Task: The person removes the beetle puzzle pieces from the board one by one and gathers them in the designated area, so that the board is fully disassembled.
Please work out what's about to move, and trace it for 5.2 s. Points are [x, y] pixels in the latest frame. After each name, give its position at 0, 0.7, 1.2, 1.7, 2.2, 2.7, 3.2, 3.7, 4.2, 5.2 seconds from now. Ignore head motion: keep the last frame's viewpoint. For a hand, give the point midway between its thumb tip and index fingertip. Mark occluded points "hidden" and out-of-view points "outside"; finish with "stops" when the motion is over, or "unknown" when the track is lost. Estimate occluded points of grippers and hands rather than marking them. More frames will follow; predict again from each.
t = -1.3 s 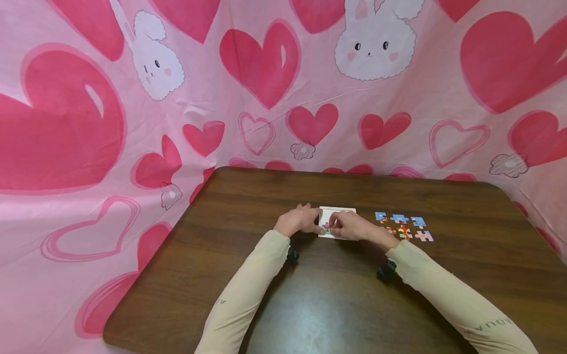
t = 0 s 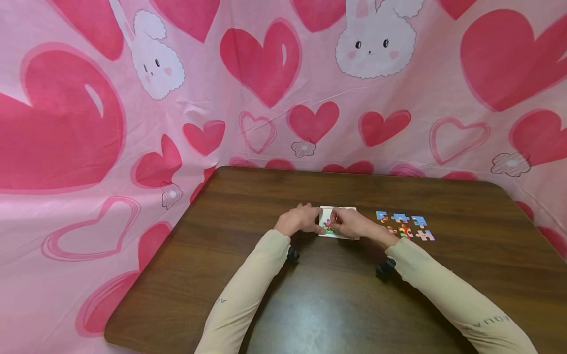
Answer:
red and green corner puzzle piece: [329, 227] [337, 222] [358, 218] [370, 223] [379, 231] [392, 242] [394, 244] stops
right hand: [333, 227] [341, 220] [361, 220] [373, 223] [383, 230] [393, 239] [396, 243] [394, 242] [387, 238] [360, 226]

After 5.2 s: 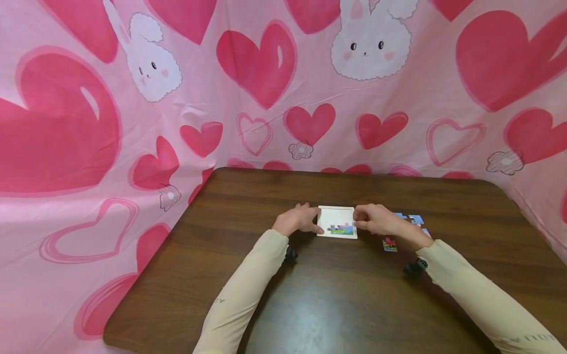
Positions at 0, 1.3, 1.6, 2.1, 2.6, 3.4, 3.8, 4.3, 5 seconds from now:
purple and green edge puzzle piece: [337, 230] [336, 230] [335, 230] [335, 229] [335, 229] [349, 222] [364, 226] [378, 229] [397, 238]
right hand: [357, 226] [341, 230] [342, 231] [342, 231] [342, 229] [357, 223] [372, 227] [386, 231] [401, 234]

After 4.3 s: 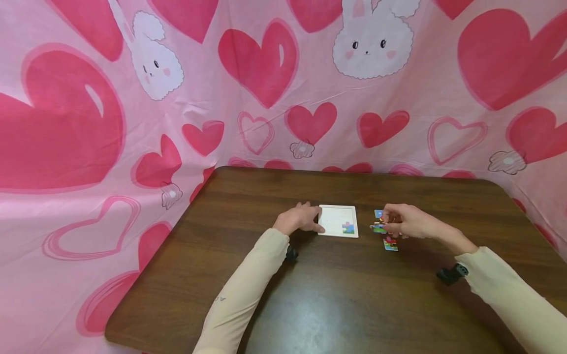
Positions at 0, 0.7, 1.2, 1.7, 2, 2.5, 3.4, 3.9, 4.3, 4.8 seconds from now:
purple and green edge puzzle piece: [379, 228] [398, 237] [408, 244] stops
right hand: [388, 229] [402, 233] [413, 241] [411, 244] [411, 245] [412, 246] [375, 227] [359, 226] [354, 228] [352, 232]

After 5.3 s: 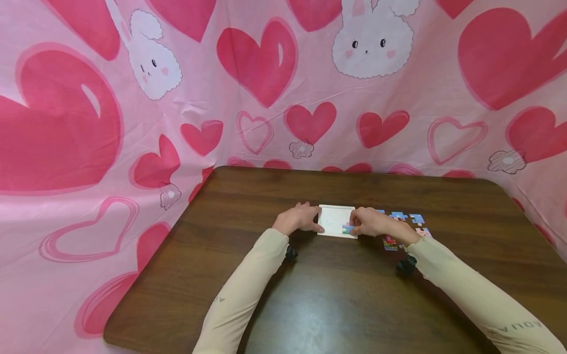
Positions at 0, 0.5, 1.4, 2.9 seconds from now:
blue and green corner puzzle piece: [348, 229] [348, 229] [365, 227] [427, 244]
right hand: [353, 232] [352, 231] [371, 227] [429, 242]

